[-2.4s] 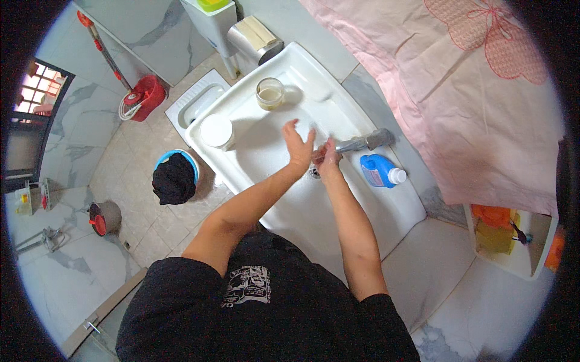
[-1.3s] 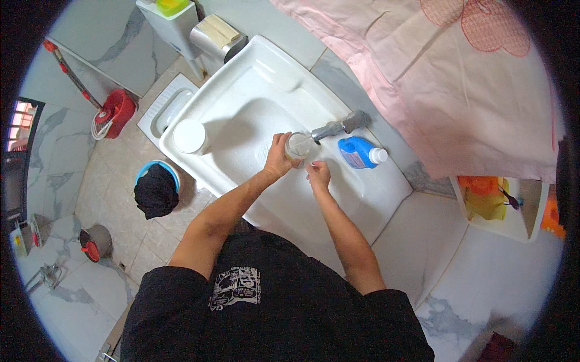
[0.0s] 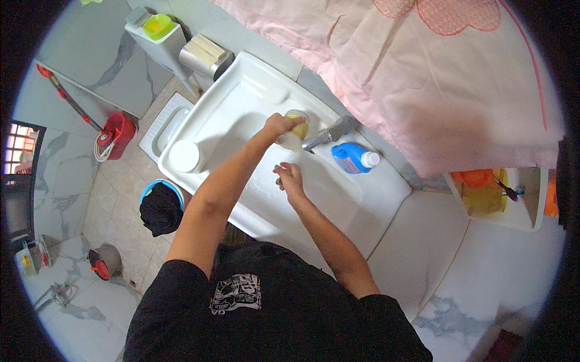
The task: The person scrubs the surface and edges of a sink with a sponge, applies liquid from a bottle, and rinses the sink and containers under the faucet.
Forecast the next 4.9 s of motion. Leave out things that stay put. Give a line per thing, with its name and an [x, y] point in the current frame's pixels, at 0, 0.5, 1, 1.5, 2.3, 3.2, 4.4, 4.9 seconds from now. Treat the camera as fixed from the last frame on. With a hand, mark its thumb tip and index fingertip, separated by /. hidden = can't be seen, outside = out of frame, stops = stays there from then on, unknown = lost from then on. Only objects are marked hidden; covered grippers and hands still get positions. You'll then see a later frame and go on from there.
glass jar with yellow label: [293, 129] [255, 113] [291, 159] [301, 170] [286, 160] [372, 191] [293, 158] [294, 151]
small gray scouring sponge: hidden [284, 201] [290, 199] [295, 198] [301, 189] hidden hidden hidden
left hand: [303, 118]/[285, 127] [244, 95]/[254, 104] [300, 164]/[284, 146] [308, 177]/[295, 162] [293, 168]/[278, 147] [307, 187]/[301, 176] [232, 188]/[211, 177] [210, 163]/[167, 153]
right hand: [275, 167]/[280, 165] [279, 188]/[277, 188] [275, 180]/[290, 165] [286, 198]/[293, 192] [289, 190]/[301, 178] [369, 190]/[369, 195] [282, 169]/[306, 153] [281, 164]/[304, 147]

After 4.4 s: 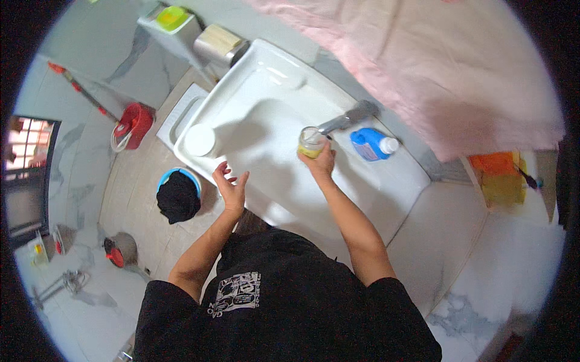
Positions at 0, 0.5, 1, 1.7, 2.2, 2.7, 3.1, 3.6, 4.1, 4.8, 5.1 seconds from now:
glass jar with yellow label: [312, 144] [313, 135] [252, 120] [226, 135] [288, 160] [316, 142] [271, 171] [279, 194] [317, 145] [336, 175] [354, 212]
white lidded jar: [203, 142] [207, 139] [176, 172] [155, 188] [160, 180] [190, 138] [204, 135] stops
left hand: [249, 172]/[227, 161] [227, 147]/[183, 137] [200, 172]/[155, 171] [179, 185]/[140, 190] [185, 178]/[147, 178] [216, 146]/[171, 127] [223, 146]/[182, 119] [217, 153]/[177, 138] [220, 175]/[212, 162] [275, 187]/[267, 180] [284, 198]/[281, 189]
right hand: [301, 154]/[325, 139] [299, 149]/[323, 132] [259, 135]/[262, 109] [240, 138]/[228, 118] [297, 164]/[285, 146] [312, 159]/[326, 136] [283, 182]/[271, 157] [288, 192]/[271, 181] [317, 161]/[325, 134] [325, 185]/[347, 174] [356, 210]/[355, 211]

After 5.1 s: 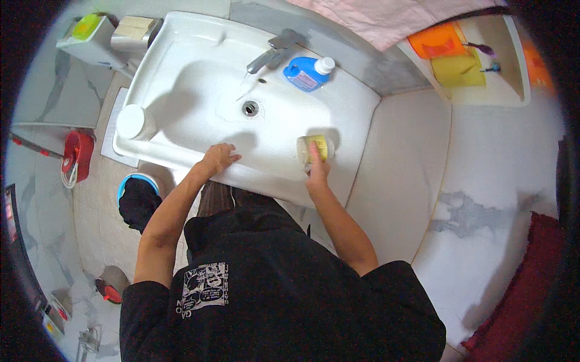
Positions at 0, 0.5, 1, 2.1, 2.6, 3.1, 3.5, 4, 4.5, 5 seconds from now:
glass jar with yellow label: [314, 149] [274, 134] [245, 100] [326, 122] [246, 106] [256, 91] [287, 137] [338, 191] [276, 176] [257, 113]
left hand: [240, 158]/[235, 151] [246, 160]/[241, 155] [246, 160]/[231, 151] [247, 158]/[241, 144] [234, 135]/[235, 131] [229, 114]/[232, 117] [231, 128]/[234, 126] [241, 149]/[240, 145] [217, 117]/[228, 126] [212, 112]/[216, 112]
right hand: [315, 146]/[314, 149] [263, 143]/[280, 133] [235, 113]/[258, 98] [332, 116]/[328, 124] [238, 115]/[259, 102] [247, 102]/[268, 86] [290, 154]/[296, 128] [350, 200]/[335, 179] [290, 188]/[287, 162] [252, 123]/[263, 114]

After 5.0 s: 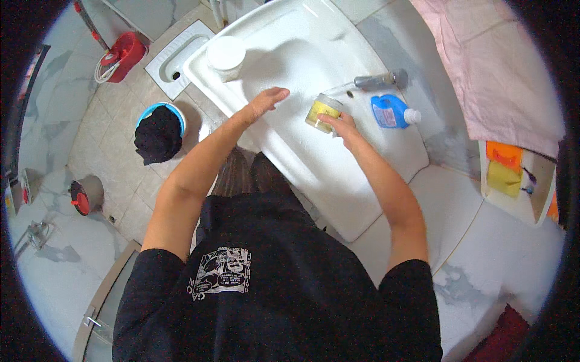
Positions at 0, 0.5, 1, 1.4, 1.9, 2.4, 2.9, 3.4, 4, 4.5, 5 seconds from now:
glass jar with yellow label: [324, 113] [292, 101] [298, 102] [307, 105] [302, 101] [299, 96] [292, 105] [296, 107] [334, 93] [325, 92] [330, 97]
left hand: [289, 90]/[286, 91] [303, 85]/[286, 89] [294, 80]/[302, 93] [302, 84]/[310, 95] [289, 85]/[305, 89] [288, 76]/[300, 85] [283, 84]/[301, 93] [294, 85]/[309, 100] [331, 109]/[335, 79] [324, 107]/[332, 79] [328, 82]/[327, 88]
right hand: [317, 120]/[326, 117] [317, 105]/[314, 96] [318, 82]/[321, 86] [316, 96]/[318, 89] [312, 107]/[313, 100] [322, 103]/[321, 104] [336, 84]/[335, 94] [377, 89]/[373, 103] [397, 78]/[389, 100] [394, 77]/[388, 96] [395, 77]/[386, 90]

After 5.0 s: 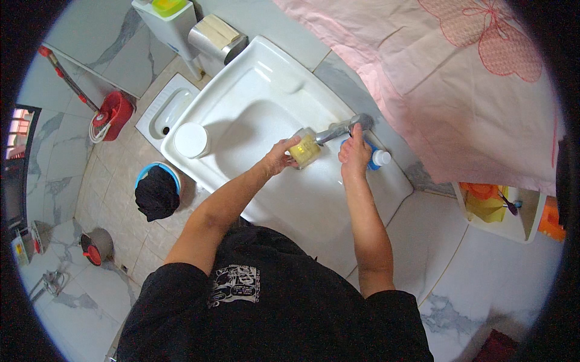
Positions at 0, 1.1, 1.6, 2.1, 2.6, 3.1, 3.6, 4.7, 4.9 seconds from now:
glass jar with yellow label: [304, 149] [283, 161] [285, 160] [285, 160] [285, 161] [285, 162] [284, 162] [281, 168] [275, 168]
small gray scouring sponge: hidden [342, 131] [337, 126] [339, 129] [368, 146] [372, 122] [359, 130] [326, 126] [325, 122]
left hand: [298, 137]/[301, 139] [273, 141]/[286, 154] [276, 140]/[289, 152] [275, 140]/[288, 152] [276, 141]/[287, 154] [276, 143]/[286, 156] [276, 143]/[285, 157] [272, 149]/[281, 161] [267, 149]/[277, 161]
right hand: [360, 123]/[352, 139] [339, 133]/[346, 125] [332, 132]/[336, 122] [334, 134]/[338, 124] [365, 149]/[370, 142] [372, 125]/[365, 124] [360, 134]/[356, 136] [331, 125]/[331, 124] [331, 122]/[329, 120]

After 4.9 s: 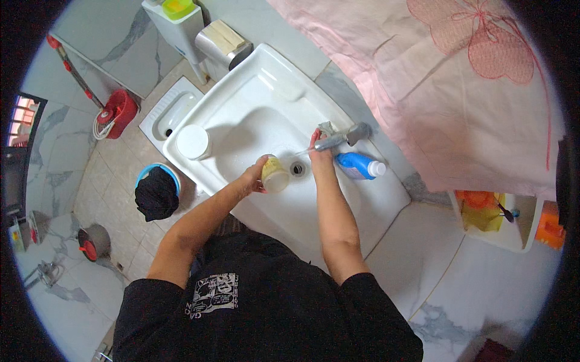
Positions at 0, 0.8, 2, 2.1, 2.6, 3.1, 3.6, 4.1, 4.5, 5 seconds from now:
glass jar with yellow label: [274, 174] [275, 171] [309, 169] [304, 168] [271, 176] [273, 139] [276, 135] [276, 160] [264, 152] [269, 92]
white lidded jar: [195, 143] [195, 143] [195, 143] [195, 143] [195, 143] [195, 143] [195, 143] [216, 145] [323, 202] [388, 207]
small gray scouring sponge: [324, 130] [309, 136] hidden hidden hidden [272, 137] [275, 133] [275, 159] [269, 151] [270, 90]
left hand: [266, 155]/[275, 167] [278, 164]/[271, 162] [305, 152]/[311, 163] [298, 150]/[308, 162] [268, 158]/[283, 173] [283, 155]/[253, 116] [283, 146]/[254, 115] [279, 174]/[263, 137] [269, 166]/[256, 130] [269, 103]/[250, 73]
right hand: [330, 130]/[328, 129] [306, 141]/[307, 138] [336, 172]/[331, 185] [334, 170]/[328, 184] [312, 159]/[311, 178] [280, 119]/[278, 123] [212, 160]/[209, 118] [207, 163]/[206, 127] [314, 219]/[344, 191] [377, 205]/[400, 198]

